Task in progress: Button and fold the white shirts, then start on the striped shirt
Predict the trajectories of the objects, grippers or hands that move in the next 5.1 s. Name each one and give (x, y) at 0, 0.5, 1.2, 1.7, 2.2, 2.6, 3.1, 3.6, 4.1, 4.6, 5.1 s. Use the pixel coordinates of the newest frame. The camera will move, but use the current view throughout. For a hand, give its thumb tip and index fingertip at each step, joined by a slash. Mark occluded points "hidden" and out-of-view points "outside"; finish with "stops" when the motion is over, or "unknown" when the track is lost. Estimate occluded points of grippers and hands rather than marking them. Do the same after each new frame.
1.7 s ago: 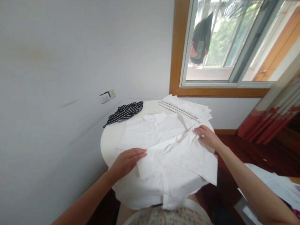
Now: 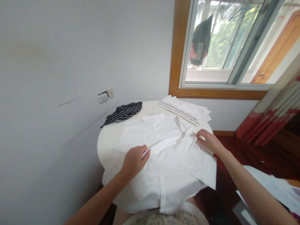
left hand: (148, 151)/(145, 156) (135, 165)/(128, 172) (135, 168)/(129, 175) (138, 168)/(132, 175) (135, 168)/(129, 174) (134, 168)/(129, 174) (132, 168)/(126, 178) (129, 167)/(124, 176) stops
right hand: (199, 138)/(196, 138) (196, 140)/(193, 140) (199, 135)/(195, 133) (197, 136)/(193, 130) (197, 134)/(195, 131) (200, 137)/(193, 129) (177, 129)/(178, 123) unknown

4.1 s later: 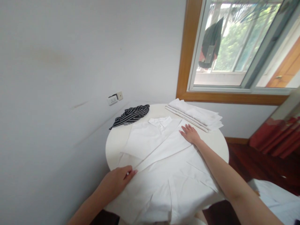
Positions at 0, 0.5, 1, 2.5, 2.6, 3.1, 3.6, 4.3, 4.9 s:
left hand: (135, 171)/(129, 180) (137, 172)/(130, 180) (136, 170)/(129, 181) (136, 167)/(129, 174) (136, 167)/(129, 175) (135, 166)/(129, 174) (137, 166)/(132, 169) unknown
right hand: (181, 132)/(182, 127) (183, 130)/(182, 129) (182, 124)/(180, 124) (184, 121)/(183, 120) (184, 121)/(182, 120) (180, 133)/(182, 126) (179, 130)/(181, 125) (179, 129)/(180, 124) unknown

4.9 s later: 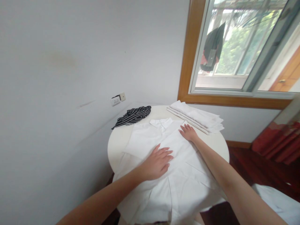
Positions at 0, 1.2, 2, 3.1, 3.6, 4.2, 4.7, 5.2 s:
white button-up shirt: (169, 169) (168, 169) (168, 168) (168, 168) (166, 164) (165, 166) (166, 159) (165, 164)
left hand: (170, 165)/(175, 159) (177, 170)/(184, 161) (177, 171)/(184, 164) (168, 171)/(170, 157) (145, 127)/(148, 123) (141, 127)/(142, 124) (142, 118)/(143, 117) (135, 124)/(136, 125)

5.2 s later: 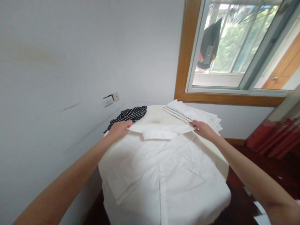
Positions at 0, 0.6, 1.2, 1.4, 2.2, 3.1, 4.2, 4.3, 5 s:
white button-up shirt: (163, 171) (163, 175) (162, 176) (163, 176) (162, 176) (164, 172) (160, 157) stops
left hand: (129, 128)/(130, 129) (141, 143)/(151, 138) (143, 154)/(150, 146) (145, 144)/(150, 146) (145, 142)/(144, 135) (135, 134)/(135, 131) (155, 132)/(156, 127) (154, 133)/(155, 128) (153, 139)/(154, 133)
right hand: (196, 129)/(192, 127) (180, 145)/(172, 138) (181, 151)/(174, 145) (182, 146)/(174, 145) (177, 135)/(178, 129) (183, 130)/(182, 129) (162, 132)/(161, 128) (162, 134)/(161, 129) (172, 137)/(168, 133)

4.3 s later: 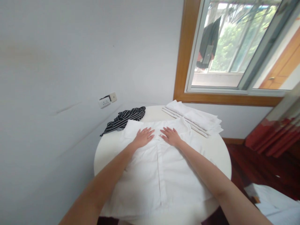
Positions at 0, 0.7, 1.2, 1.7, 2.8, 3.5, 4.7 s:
left hand: (153, 136)/(154, 130) (153, 142)/(153, 136) (148, 142)/(150, 136) (147, 140)/(150, 136) (150, 141)/(151, 143) (149, 129)/(148, 124) (141, 130)/(139, 125)
right hand: (161, 136)/(160, 131) (172, 140)/(168, 135) (174, 139)/(169, 136) (173, 139)/(169, 135) (173, 143)/(171, 140) (157, 129)/(158, 124) (173, 125)/(176, 122)

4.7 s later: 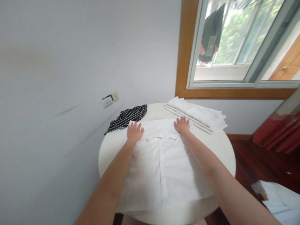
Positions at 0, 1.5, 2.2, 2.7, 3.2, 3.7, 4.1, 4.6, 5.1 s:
left hand: (142, 128)/(140, 123) (159, 139)/(158, 133) stops
right hand: (175, 122)/(178, 119) (165, 143)/(164, 135) unknown

